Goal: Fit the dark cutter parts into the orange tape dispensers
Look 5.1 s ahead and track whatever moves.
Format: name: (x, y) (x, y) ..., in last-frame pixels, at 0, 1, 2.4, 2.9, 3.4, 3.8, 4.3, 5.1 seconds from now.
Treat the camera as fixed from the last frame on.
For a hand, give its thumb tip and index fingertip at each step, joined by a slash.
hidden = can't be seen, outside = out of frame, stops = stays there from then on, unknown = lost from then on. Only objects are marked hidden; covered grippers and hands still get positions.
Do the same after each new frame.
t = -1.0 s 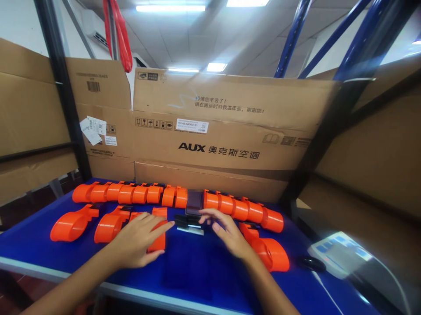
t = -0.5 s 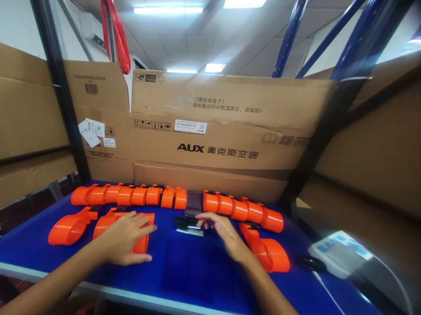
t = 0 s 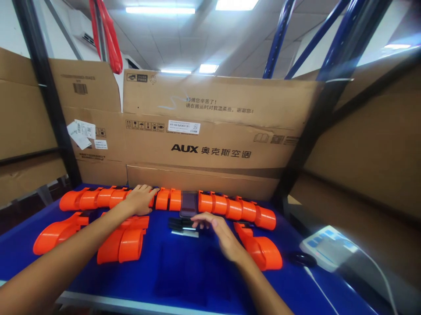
orange tape dispenser: (151, 198) (195, 222) (190, 243) (175, 235) (179, 235) (182, 241) (193, 251) (186, 248)
dark cutter part: (167, 189) (198, 192) (191, 204) (187, 204) (183, 203) (184, 204) (191, 212) (185, 210)
left hand: (151, 206)/(160, 188) (186, 239)/(208, 222) (191, 206)/(190, 198) (181, 201)/(181, 208) (178, 200)/(177, 203) (182, 203)/(182, 203) (197, 215)/(195, 210) (191, 209)/(191, 207)
right hand: (213, 218)/(193, 219) (205, 206)/(205, 195) (198, 220)/(200, 227) (199, 223)/(197, 222) (197, 238)/(196, 237) (197, 225)/(196, 225) (199, 220)/(197, 209) (197, 222)/(192, 206)

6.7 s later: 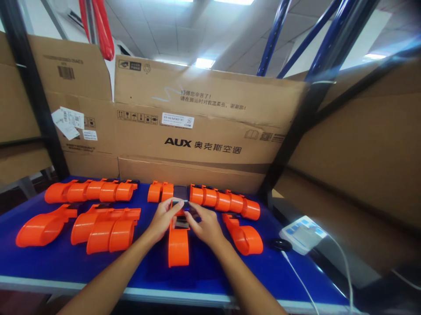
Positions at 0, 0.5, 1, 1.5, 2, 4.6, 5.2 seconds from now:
orange tape dispenser: (178, 242) (180, 243) (175, 241) (175, 240) (178, 245) hidden (169, 237)
dark cutter part: (180, 204) (181, 204) (179, 201) (179, 201) (182, 207) (191, 220) (187, 218)
right hand: (188, 213)/(185, 200) (189, 214)/(185, 205) (202, 202)/(200, 206) (199, 215)/(199, 215) (201, 210)/(199, 210) (188, 223)/(187, 219) (186, 219)/(187, 218)

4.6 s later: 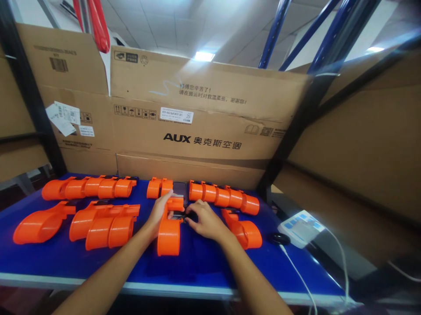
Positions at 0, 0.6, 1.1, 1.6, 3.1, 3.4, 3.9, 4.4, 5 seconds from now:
orange tape dispenser: hidden (169, 233) (171, 236) (182, 241) hidden (166, 218) (175, 215) (189, 209) (140, 179)
right hand: (188, 219)/(187, 214) (186, 215)/(187, 214) (189, 205)/(188, 206) (189, 202)/(189, 203) (184, 211)/(184, 212) (185, 215)/(184, 213) (180, 231)/(180, 195) (193, 219)/(191, 193) (195, 207)/(187, 201)

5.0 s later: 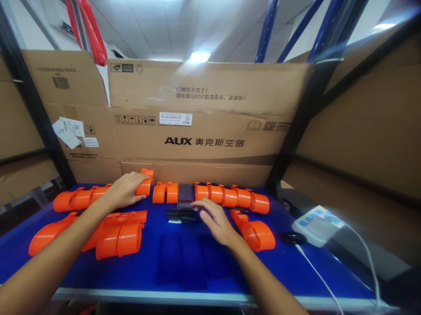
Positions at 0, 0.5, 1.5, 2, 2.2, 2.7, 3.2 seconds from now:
orange tape dispenser: (144, 186) (145, 196) stops
orange tape dispenser: hidden hidden (164, 185) (197, 227) (196, 221) (188, 226) (190, 233)
dark cutter part: hidden hidden (172, 165) (203, 193) (204, 192) (189, 192) (188, 197)
left hand: (145, 194)/(150, 177) (139, 203)/(149, 183) (159, 199)/(174, 177) (200, 241)/(204, 206) (195, 206)/(187, 184) (188, 197)/(185, 189) (189, 199)/(188, 193)
right hand: (200, 211)/(192, 204) (201, 208)/(192, 207) (209, 200)/(201, 194) (201, 198)/(202, 186) (201, 198)/(203, 184) (196, 204)/(196, 195) (196, 209)/(196, 208)

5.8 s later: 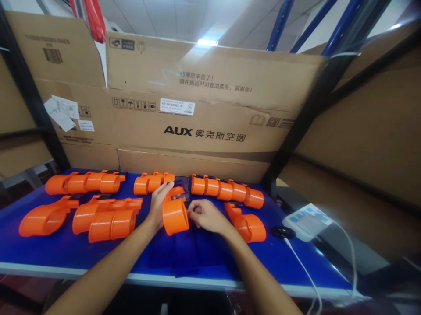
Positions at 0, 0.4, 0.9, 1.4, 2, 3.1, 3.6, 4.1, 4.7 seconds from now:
orange tape dispenser: hidden (186, 231) (183, 231) (185, 231) (184, 225) (183, 231) (183, 232) (176, 228) (178, 226)
dark cutter part: hidden (188, 192) (186, 193) (185, 194) (182, 191) (184, 192) (184, 193) (180, 188) (180, 187)
right hand: (188, 212)/(189, 214) (191, 200)/(191, 188) (194, 202)/(190, 188) (194, 201)/(190, 187) (194, 203)/(190, 186) (193, 202)/(191, 193) (193, 202)/(189, 194) (209, 187)/(200, 196) (201, 200)/(199, 197)

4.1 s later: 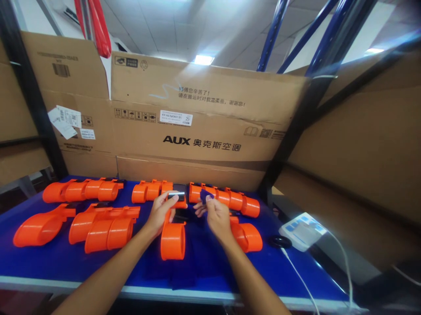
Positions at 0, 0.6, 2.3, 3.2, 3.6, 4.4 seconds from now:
dark cutter part: (178, 196) (178, 195) (186, 202) (190, 211) (183, 215) hidden
left hand: (178, 195)/(180, 193) (178, 194)/(179, 194) (181, 195)/(184, 201) (171, 189)/(175, 202) (171, 189)/(178, 196) (188, 204)/(187, 198)
right hand: (206, 195)/(197, 204) (198, 208)/(196, 205) (190, 207)/(185, 196) (187, 209)/(185, 205) (189, 206)/(185, 202) (191, 200)/(191, 200)

